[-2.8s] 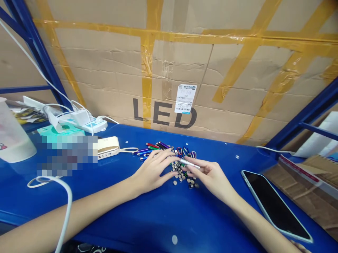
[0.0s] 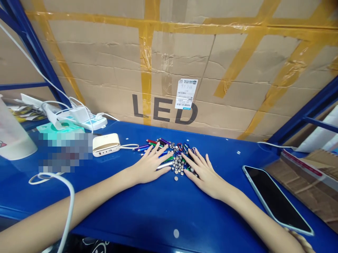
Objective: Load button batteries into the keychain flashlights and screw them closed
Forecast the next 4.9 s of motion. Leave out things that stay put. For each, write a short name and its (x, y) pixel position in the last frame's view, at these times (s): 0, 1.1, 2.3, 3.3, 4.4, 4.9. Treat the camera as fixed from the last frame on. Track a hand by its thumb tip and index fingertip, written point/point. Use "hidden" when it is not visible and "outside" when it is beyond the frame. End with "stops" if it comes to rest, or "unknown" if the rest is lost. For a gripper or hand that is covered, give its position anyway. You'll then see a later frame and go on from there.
silver keychain flashlight body: (165, 165) (160, 159) hidden (166, 167) (173, 169) (177, 176)
silver button battery: hidden hidden (176, 170) (175, 164) (180, 169) hidden
left hand: (170, 169)/(174, 153) (165, 159)/(164, 156) (173, 170)/(174, 169) (172, 167)/(174, 163) (178, 173)/(178, 169) (179, 179)/(181, 176)
right hand: (184, 171)/(181, 154) (179, 179)/(171, 176) (190, 164)/(187, 160) (191, 165)/(186, 164) (182, 169)/(178, 169) (178, 177)/(181, 173)

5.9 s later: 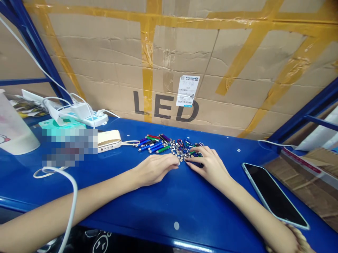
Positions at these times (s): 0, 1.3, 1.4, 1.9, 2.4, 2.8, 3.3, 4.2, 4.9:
silver button battery: hidden hidden hidden hidden (184, 156) (180, 161) (179, 163) (179, 163) hidden
left hand: (175, 167)/(179, 166) (175, 162)/(176, 156) (175, 163)/(175, 155) (176, 165)/(178, 157) (174, 163)/(179, 158) (176, 166)/(183, 161) (176, 167)/(183, 162) (177, 166)/(184, 162) (172, 154)/(174, 150)
right hand: (189, 163)/(185, 160) (184, 165)/(183, 163) (184, 165)/(183, 163) (182, 166)/(181, 164) (188, 158)/(185, 156) (185, 164)/(181, 161) (184, 164)/(181, 162) (185, 166)/(180, 164) (190, 160)/(187, 157)

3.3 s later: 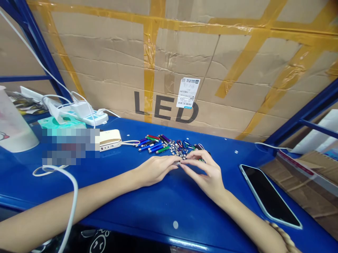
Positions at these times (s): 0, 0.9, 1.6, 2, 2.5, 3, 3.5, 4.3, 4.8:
silver keychain flashlight body: hidden (175, 163) (170, 160) (168, 158) hidden hidden hidden (174, 163) (165, 152)
silver button battery: hidden hidden hidden hidden hidden (173, 153) (172, 150) (179, 162) hidden
left hand: (176, 167)/(183, 163) (177, 166)/(184, 162) (173, 154)/(174, 150) (173, 157)/(173, 153) (173, 158)/(174, 154) (171, 154)/(177, 152) (171, 153)/(175, 151) (177, 165)/(181, 164) (171, 152)/(171, 151)
right hand: (184, 165)/(181, 162) (185, 166)/(181, 164) (190, 161)/(186, 158) (182, 169)/(175, 160) (184, 167)/(178, 160) (182, 167)/(178, 164) (184, 166)/(181, 166) (185, 166)/(182, 164) (196, 153)/(192, 147)

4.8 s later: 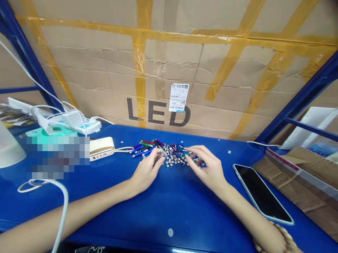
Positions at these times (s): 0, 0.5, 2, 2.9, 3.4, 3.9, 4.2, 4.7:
silver keychain flashlight body: (158, 158) (165, 166) (163, 162) (166, 163) (166, 164) (168, 167) (166, 163) (169, 167)
silver button battery: hidden hidden (191, 167) (187, 167) (177, 165) (176, 169) hidden hidden
left hand: (164, 157)/(165, 157) (169, 168)/(171, 167) (167, 162)/(165, 169) (168, 165)/(170, 165) (169, 167)/(171, 162) (171, 171)/(174, 166) (168, 166)/(171, 160) (171, 170)/(176, 167)
right hand: (188, 157)/(184, 151) (199, 152)/(194, 150) (194, 168)/(192, 167) (188, 167)/(187, 166) (179, 170)/(176, 168) (177, 171)/(175, 167) (180, 166)/(174, 157) (177, 169)/(179, 165)

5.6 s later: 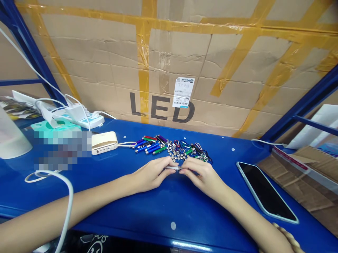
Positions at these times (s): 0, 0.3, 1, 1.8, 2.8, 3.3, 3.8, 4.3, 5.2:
silver keychain flashlight body: (172, 168) (173, 174) (171, 160) (161, 150) (163, 154) (161, 156) (163, 158) (165, 163) (167, 169)
silver end cap with keychain clip: hidden hidden hidden hidden (196, 148) (190, 146) (174, 167) (173, 168) (181, 159)
left hand: (174, 171)/(175, 171) (175, 176)/(174, 180) (174, 163)/(179, 158) (166, 151)/(168, 147) (172, 156)/(170, 152) (173, 156)/(166, 159) (176, 160)/(167, 162) (173, 164)/(168, 169) (175, 171)/(169, 173)
right hand: (181, 169)/(179, 175) (180, 174)/(180, 183) (182, 158)/(182, 171) (200, 150)/(200, 150) (199, 151)/(195, 149) (192, 149)/(189, 148) (178, 172)/(175, 170) (177, 171)/(171, 163) (183, 164)/(179, 163)

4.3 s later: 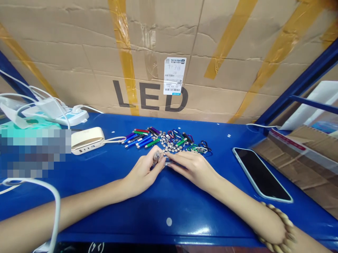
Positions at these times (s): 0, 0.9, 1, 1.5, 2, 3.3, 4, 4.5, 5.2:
silver keychain flashlight body: (156, 158) (159, 164) (161, 164) (163, 163) (160, 159) (162, 160) (216, 129) (221, 134) (217, 132)
silver end cap with keychain clip: (166, 162) (174, 152) (174, 151) (169, 157) (168, 155) (174, 159) hidden hidden (224, 142)
left hand: (165, 158)/(160, 164) (168, 165)/(162, 168) (168, 167)/(164, 169) (168, 165)/(168, 167) (167, 159)/(163, 165) (171, 159)/(159, 158) (165, 150)/(160, 153) stops
right hand: (171, 165)/(163, 156) (176, 157)/(172, 156) (177, 156)/(172, 155) (171, 159)/(168, 155) (172, 160)/(168, 158) (176, 162)/(174, 159) (220, 130)/(221, 134) (224, 135)/(227, 134) (190, 142)/(184, 136)

